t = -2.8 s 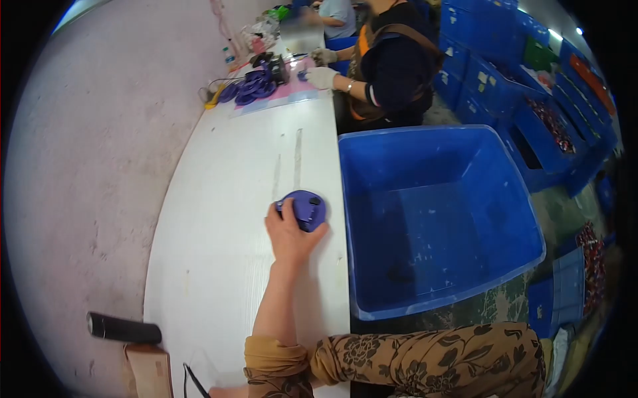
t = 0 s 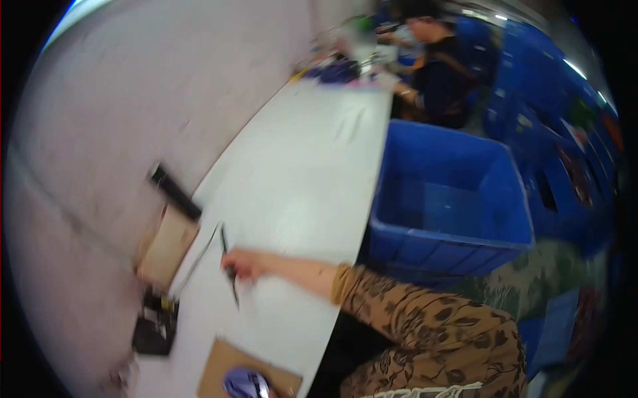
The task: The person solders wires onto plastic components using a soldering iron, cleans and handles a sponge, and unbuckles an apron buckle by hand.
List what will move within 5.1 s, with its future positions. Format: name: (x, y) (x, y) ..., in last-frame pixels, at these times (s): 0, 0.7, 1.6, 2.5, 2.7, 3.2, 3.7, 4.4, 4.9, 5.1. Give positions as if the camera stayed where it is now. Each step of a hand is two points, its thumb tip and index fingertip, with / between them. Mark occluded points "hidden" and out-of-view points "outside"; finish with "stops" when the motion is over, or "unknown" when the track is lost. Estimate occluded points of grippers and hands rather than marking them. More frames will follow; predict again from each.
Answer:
soldering iron: (230, 269) (230, 268) (221, 294) (220, 303) (222, 308) (221, 311) (220, 313) (222, 342) (234, 370) (235, 373)
round purple wheeled toy base: (246, 384) (233, 390) (244, 386) stops
left hand: (267, 387)/(227, 389) (253, 394)/(205, 393) outside unknown
right hand: (221, 265)/(229, 266) (221, 261)/(226, 265) (219, 290)/(229, 290) (215, 297)/(222, 302) (216, 300)/(223, 306) (215, 305)/(220, 310) (215, 305)/(218, 310) (213, 334)/(220, 339) (226, 367)/(232, 367) (227, 370)/(232, 370)

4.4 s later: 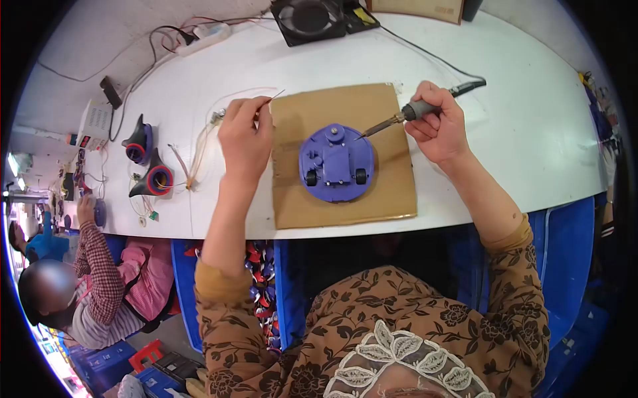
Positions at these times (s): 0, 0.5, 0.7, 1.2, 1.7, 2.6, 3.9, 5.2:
soldering iron: (421, 108) (399, 142) (394, 146) (388, 149) (387, 149) (388, 146) (418, 101) (407, 120)
left hand: (265, 107)/(268, 100) (317, 209)/(313, 206) (315, 213)/(317, 215) (322, 217)/(323, 221) (324, 215)/(326, 221) (324, 212)/(324, 217) (266, 98)/(267, 89) (329, 164)/(329, 161)
right hand: (426, 91)/(426, 104) (399, 129)/(404, 138) (394, 132)/(398, 139) (389, 135)/(393, 142) (387, 133)/(391, 143) (388, 130)/(391, 140) (427, 87)/(420, 97) (410, 105)/(411, 118)

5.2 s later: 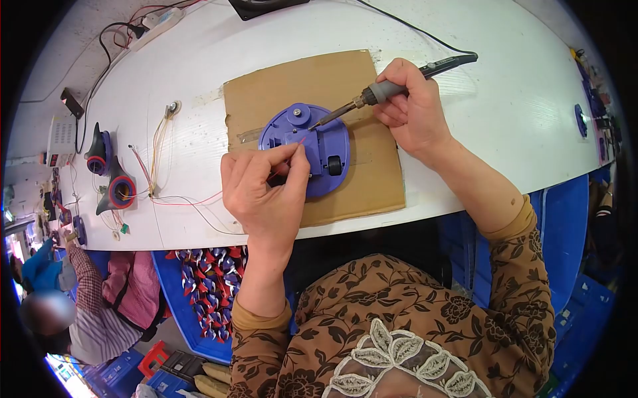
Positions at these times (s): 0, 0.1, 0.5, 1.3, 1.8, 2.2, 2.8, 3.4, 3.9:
soldering iron: (389, 90) (389, 89) (389, 92) (391, 89) (391, 88) (392, 86) (392, 83) (395, 79) (400, 69)
round purple wheeled toy base: (307, 149) (307, 149) (307, 149) (307, 149) (307, 149) (307, 149) (307, 149) (309, 148) (206, 146)
left hand: (294, 152)/(293, 149) (295, 152)/(296, 152) (297, 150)/(296, 152) (298, 144)/(297, 149) (297, 144)/(298, 152) (296, 144)/(297, 151) (298, 143)/(297, 147) (324, 154)/(288, 115) (164, 175)/(178, 161)
right hand: (392, 71)/(394, 88) (392, 71)/(394, 88) (393, 72)/(394, 88) (396, 71)/(396, 87) (397, 70)/(396, 87) (396, 68)/(394, 86) (395, 65)/(391, 78) (402, 62)/(401, 77) (408, 52)/(411, 65)

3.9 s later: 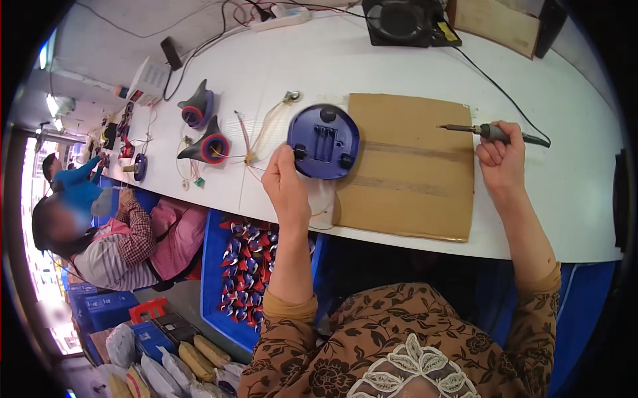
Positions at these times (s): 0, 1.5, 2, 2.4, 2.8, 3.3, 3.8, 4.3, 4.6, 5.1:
soldering iron: (492, 132) (495, 131) (505, 132) (514, 123) (523, 113) (550, 109) (513, 116) (526, 131) (522, 121) (527, 128)
round purple wheeled toy base: (324, 141) (234, 127) hidden hidden hidden hidden hidden (196, 120) stops
round purple wheeled toy base: hidden hidden hidden hidden hidden hidden (601, 205) (558, 178) (572, 192) (590, 210)
black and red toy shell with wires: (210, 147) (223, 125) hidden hidden hidden hidden hidden (184, 116) stops
left hand: (285, 150)/(300, 143) (240, 138)/(206, 121) (265, 128)/(231, 118) unknown

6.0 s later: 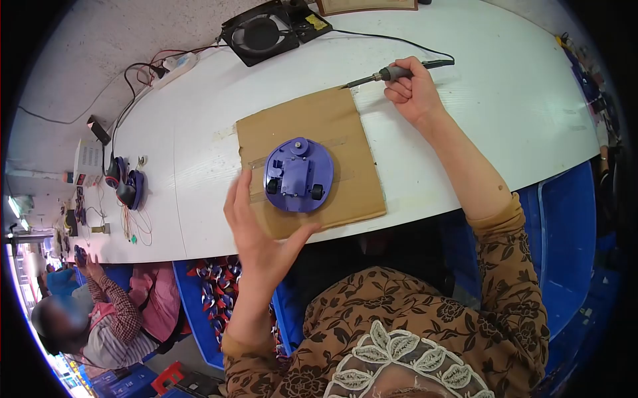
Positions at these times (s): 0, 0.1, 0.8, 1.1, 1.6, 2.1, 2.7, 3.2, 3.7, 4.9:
soldering iron: (396, 73) (397, 72) (395, 70) (394, 71) (394, 70) (403, 63) (411, 56) (397, 67) (403, 73) (390, 75)
round purple wheeled toy base: (299, 175) (298, 174) (291, 164) stops
black and red toy shell with wires: hidden hidden hidden hidden hidden hidden (269, 365) (220, 375) (149, 285) (143, 184)
left hand: (306, 227)/(255, 183) (320, 202)/(258, 153) (164, 232)/(234, 162) (163, 243)/(225, 175) (165, 265)/(217, 198) (179, 307)/(178, 304) (256, 347)/(247, 354) (207, 377)/(220, 360) (118, 271)/(116, 256) (262, 130)/(258, 127)
right hand: (398, 61)/(400, 69) (399, 61)/(402, 69) (398, 59)/(399, 67) (397, 60)/(397, 65) (395, 59)/(401, 67) (405, 54)/(410, 64) (412, 48)/(422, 55) (398, 56)/(400, 67) (394, 61)/(397, 70) (393, 62)/(394, 71)

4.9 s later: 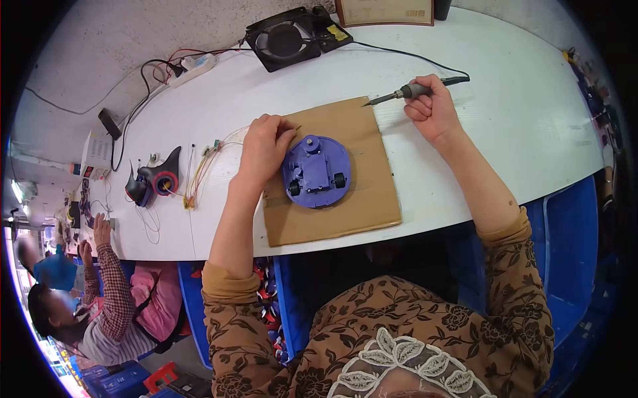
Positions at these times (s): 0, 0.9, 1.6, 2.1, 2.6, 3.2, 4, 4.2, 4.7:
soldering iron: (416, 91) (368, 145) (362, 151) (359, 151) (360, 151) (367, 139) (384, 118) stops
left hand: (291, 135)/(287, 131) (289, 207)/(284, 206) (307, 210)/(302, 213) (306, 209)/(302, 213) (306, 207)/(302, 211) (304, 206)/(299, 209) (234, 112)/(235, 110) (244, 104)/(259, 111) (281, 153)/(289, 146)
right hand: (419, 79)/(420, 88) (369, 129)/(374, 138) (360, 136)/(363, 145) (359, 137)/(362, 145) (360, 136)/(365, 145) (372, 120)/(373, 132) (388, 101)/(388, 115) (391, 100)/(391, 114) (385, 103)/(386, 115)

